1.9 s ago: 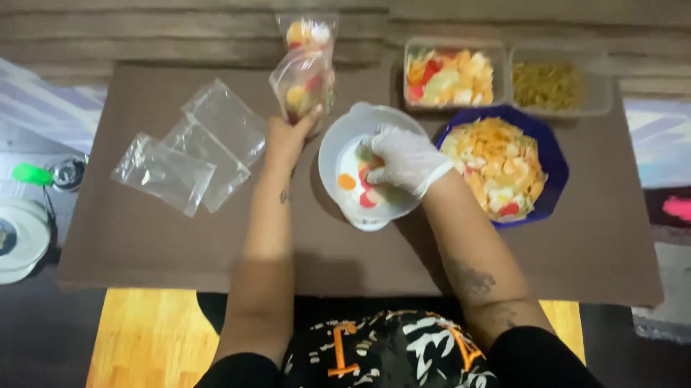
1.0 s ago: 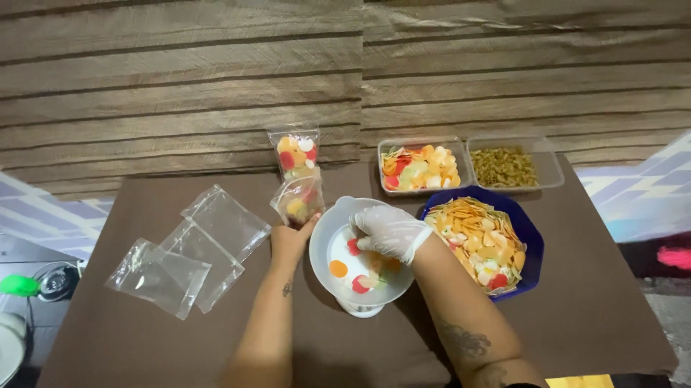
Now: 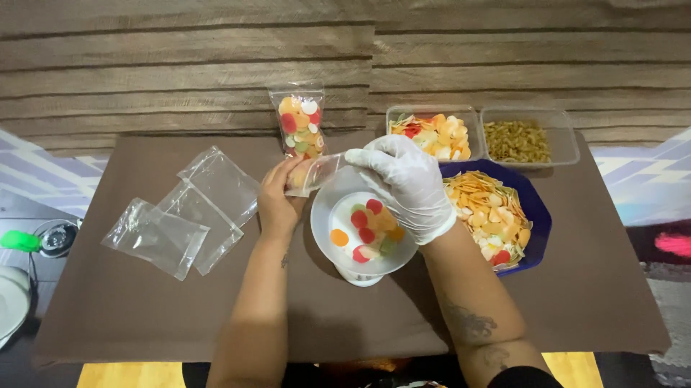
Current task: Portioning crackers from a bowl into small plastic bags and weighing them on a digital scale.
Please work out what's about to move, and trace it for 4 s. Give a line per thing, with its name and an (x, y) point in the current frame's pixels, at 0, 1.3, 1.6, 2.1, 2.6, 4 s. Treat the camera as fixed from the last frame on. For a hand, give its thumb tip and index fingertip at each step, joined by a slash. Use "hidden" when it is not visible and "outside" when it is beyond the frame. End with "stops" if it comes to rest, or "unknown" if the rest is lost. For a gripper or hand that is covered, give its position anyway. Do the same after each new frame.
right hand: (358, 176)/(352, 170) (352, 186)/(351, 180) (354, 160)/(353, 151) (362, 232)/(370, 213) (364, 152)/(376, 166) (367, 222)/(379, 209)

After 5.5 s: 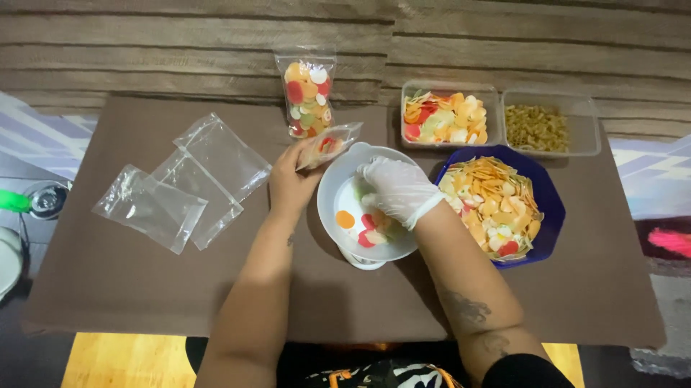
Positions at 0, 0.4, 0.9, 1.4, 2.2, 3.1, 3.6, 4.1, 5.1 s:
clear zip bag with crackers: (326, 147) (330, 150) (330, 156) (318, 141) (300, 132) (325, 156) (311, 137) (328, 151) (328, 161)
round orange cracker: (344, 219) (344, 219) (344, 219) (344, 219) (350, 219) (352, 153) (344, 153) (338, 154) (345, 162)
left hand: (329, 164)/(315, 140) (329, 166)/(318, 138) (327, 164)/(321, 140) (321, 164)/(306, 143) (315, 157)/(298, 152) (327, 166)/(317, 140) (313, 160)/(298, 136) (323, 166)/(314, 140) (329, 166)/(320, 142)
right hand: (363, 207)/(367, 189) (372, 179)/(378, 174) (372, 149)/(366, 141) (361, 183)/(369, 165) (350, 201)/(356, 194) (375, 150)/(368, 139) (386, 203)/(398, 191) (384, 187)/(392, 180) (370, 155)/(360, 150)

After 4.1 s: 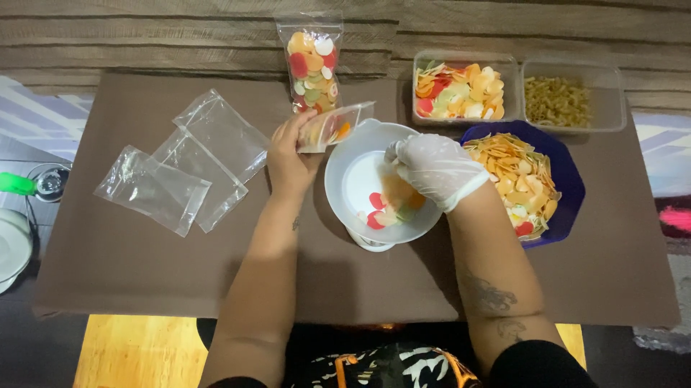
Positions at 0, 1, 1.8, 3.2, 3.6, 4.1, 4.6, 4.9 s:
clear zip bag with crackers: (331, 127) (331, 138) (300, 114) (328, 116) (332, 120) (334, 128) stops
left hand: (327, 143)/(316, 115) (332, 144)/(323, 118) (325, 138)/(311, 132) (319, 150)/(310, 116) (322, 148)/(315, 114) (329, 144)/(322, 116) stops
right hand: (391, 166)/(399, 158) (377, 130)/(366, 125) (381, 144)/(383, 125) (373, 208)/(367, 190) (372, 191)/(371, 181) (386, 117)/(378, 111) (373, 126)/(368, 120) (374, 127)/(371, 111)

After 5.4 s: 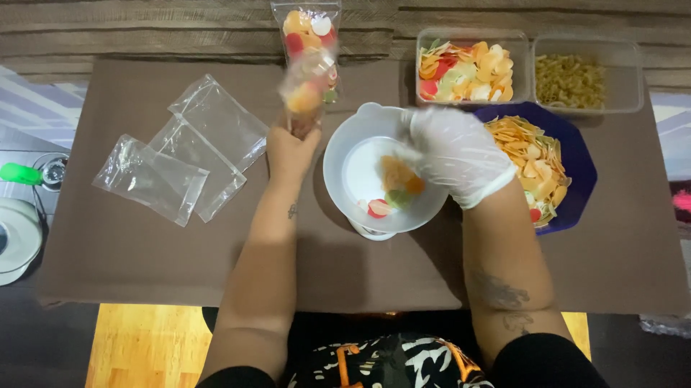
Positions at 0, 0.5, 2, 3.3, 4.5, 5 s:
clear zip bag with crackers: (306, 92) (291, 90) (334, 115) (267, 82) (335, 118) (333, 117)
round green cracker: (397, 197) (397, 197) (397, 197) hidden (366, 108) (353, 112)
left hand: (320, 130)/(304, 112) (311, 130)/(292, 113) (329, 127)/(319, 99) (299, 108)/(277, 97) (334, 124)/(324, 99) (330, 123)/(321, 101)
right hand: (390, 151)/(399, 143) (371, 173)/(370, 164) (381, 98)/(373, 90) (382, 188)/(391, 169) (388, 95)/(386, 87) (391, 106)/(376, 93)

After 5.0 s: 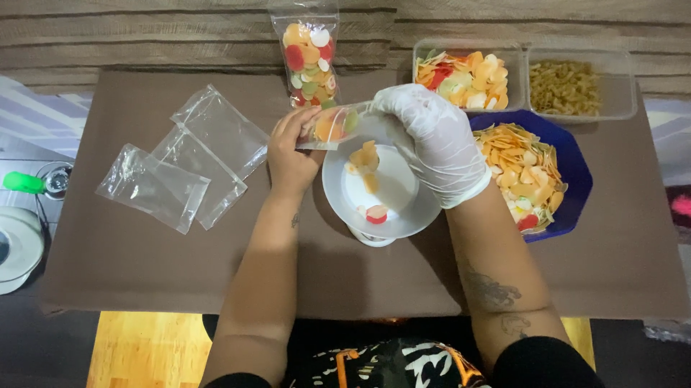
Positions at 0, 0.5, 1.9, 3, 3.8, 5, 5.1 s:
clear zip bag with crackers: (331, 125) (326, 117) (296, 103) (331, 125) (281, 111) stops
round green cracker: (351, 121) (342, 110) (302, 94) (335, 124) hidden hidden hidden
round red cracker: (376, 216) (376, 216) (376, 216) (376, 216) (376, 216) (370, 184) (370, 180)
left hand: (328, 131)/(319, 110) (322, 132)/(313, 107) (320, 126)/(293, 118) (338, 148)/(316, 122) (280, 108)/(278, 105) (302, 112)/(285, 108) (306, 118)/(286, 112)
right hand: (387, 115)/(372, 102) (380, 116)/(368, 104) (378, 178)/(382, 165) (395, 118)/(387, 108) (376, 213)/(369, 183) (379, 191)/(376, 186) (376, 183)/(378, 180)

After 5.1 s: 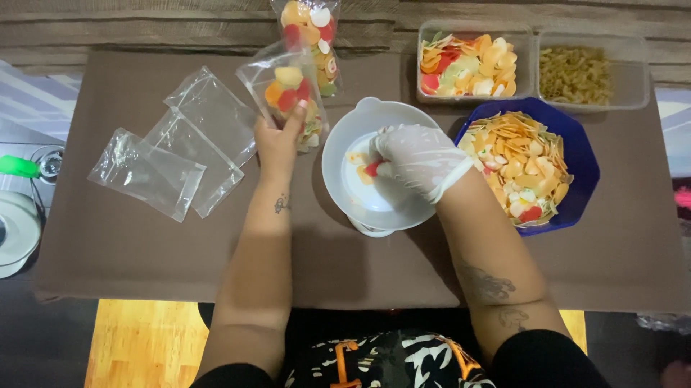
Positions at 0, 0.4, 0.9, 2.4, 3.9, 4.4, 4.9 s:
clear zip bag with crackers: (285, 93) (330, 103) (332, 110) (285, 89) (326, 112) (275, 85) (277, 90)
round red cracker: (374, 169) (369, 94) hidden hidden hidden hidden hidden
left hand: (306, 103)/(285, 96) (321, 129)/(316, 95) (330, 120)/(323, 96) (313, 104)/(280, 92) (333, 121)/(318, 94) (308, 105)/(281, 89) (301, 96)/(277, 84)
right hand: (379, 172)/(380, 168) (383, 92)/(380, 75) (372, 106)/(362, 102) (378, 167)/(387, 153) (376, 99)/(363, 89) (375, 144)/(368, 123) (384, 166)/(391, 151)

